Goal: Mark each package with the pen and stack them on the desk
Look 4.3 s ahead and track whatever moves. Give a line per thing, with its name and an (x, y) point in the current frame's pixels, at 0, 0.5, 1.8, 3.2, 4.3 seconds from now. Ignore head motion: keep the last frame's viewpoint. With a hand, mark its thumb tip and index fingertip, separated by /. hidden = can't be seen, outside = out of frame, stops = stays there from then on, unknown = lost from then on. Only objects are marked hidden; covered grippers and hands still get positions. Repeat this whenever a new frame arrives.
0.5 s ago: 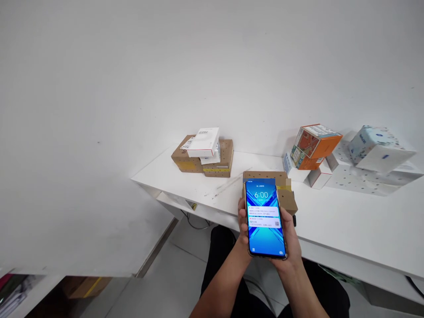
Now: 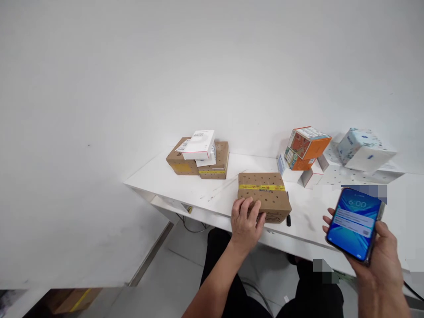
dotted cardboard box with yellow tape: (264, 194) (253, 174) (240, 155) stops
smartphone: (354, 223) (344, 219) (347, 223) stops
small orange printed box: (309, 143) (309, 143) (305, 143) (262, 199) (263, 199)
left hand: (262, 214)/(260, 203) (262, 186)/(260, 179) (306, 155)/(286, 128) (254, 196)/(251, 190) (262, 214)/(245, 190)
right hand: (370, 221)/(345, 205) (330, 222)/(339, 214) (316, 212)/(312, 212) (312, 213)/(310, 213) (312, 213)/(311, 213)

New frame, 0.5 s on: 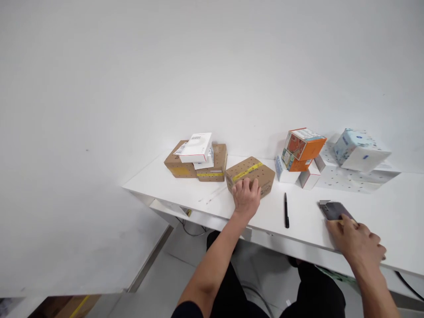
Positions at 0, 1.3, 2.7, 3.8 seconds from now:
dotted cardboard box with yellow tape: (250, 176) (237, 157) stops
small orange printed box: (305, 144) (299, 144) (259, 201) (261, 201)
left hand: (259, 188)/(257, 181) (300, 156)/(280, 129) (252, 198)/(248, 192) (260, 216)/(243, 192)
right hand: (328, 222)/(337, 214) (313, 213)/(310, 213) stops

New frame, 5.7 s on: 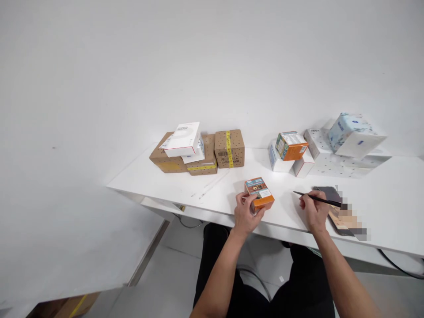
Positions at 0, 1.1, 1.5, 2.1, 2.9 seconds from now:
black pen: (318, 199) (273, 178) (270, 178) (268, 178) (293, 183)
right hand: (304, 195)/(307, 195) (259, 177)/(260, 181) (258, 177)/(258, 180) (257, 177)/(257, 181) (281, 176)/(279, 173)

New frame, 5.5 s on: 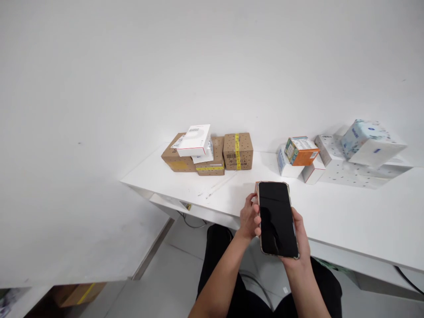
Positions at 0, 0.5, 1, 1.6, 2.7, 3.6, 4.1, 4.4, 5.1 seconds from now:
smartphone: (277, 219) (274, 214) (281, 212) (363, 214) (373, 225) stops
small orange printed box: hidden hidden hidden (241, 183) (231, 171) stops
small orange printed box: (301, 151) (301, 151) (301, 151) (301, 151) (305, 147) (254, 199) stops
right hand: (286, 208)/(269, 205) (281, 203)/(261, 196) (291, 202)/(271, 195) (348, 214)/(367, 210) (317, 208)/(312, 208) (318, 209)/(315, 211) stops

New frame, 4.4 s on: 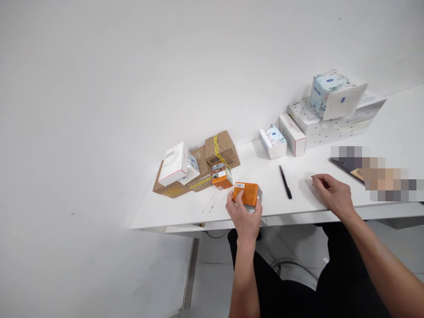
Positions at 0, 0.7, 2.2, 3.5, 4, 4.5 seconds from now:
black pen: (286, 182) (286, 182) (286, 182) (286, 184) (315, 179) (293, 172)
small orange printed box: (247, 196) (249, 196) (255, 193) (253, 190) (258, 192) (252, 189)
left hand: (255, 201)/(242, 190) (257, 204)/(239, 190) (261, 210)/(243, 180) (260, 203)/(236, 180) (253, 192)/(245, 180) (264, 204)/(265, 196)
right hand: (315, 181)/(313, 182) (315, 180)/(313, 181) (346, 265)/(344, 261) (298, 182)/(285, 177) (303, 179)/(305, 179) (279, 172)/(283, 173)

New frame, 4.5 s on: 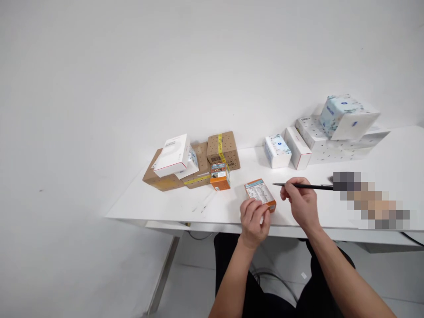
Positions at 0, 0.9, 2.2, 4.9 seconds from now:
black pen: (303, 185) (277, 186) (293, 194) (286, 200)
smartphone: (368, 201) (368, 201) (368, 201) (259, 218)
right hand: (286, 183)/(289, 185) (262, 186)/(263, 191) (296, 189)/(287, 181) (267, 204)/(246, 201)

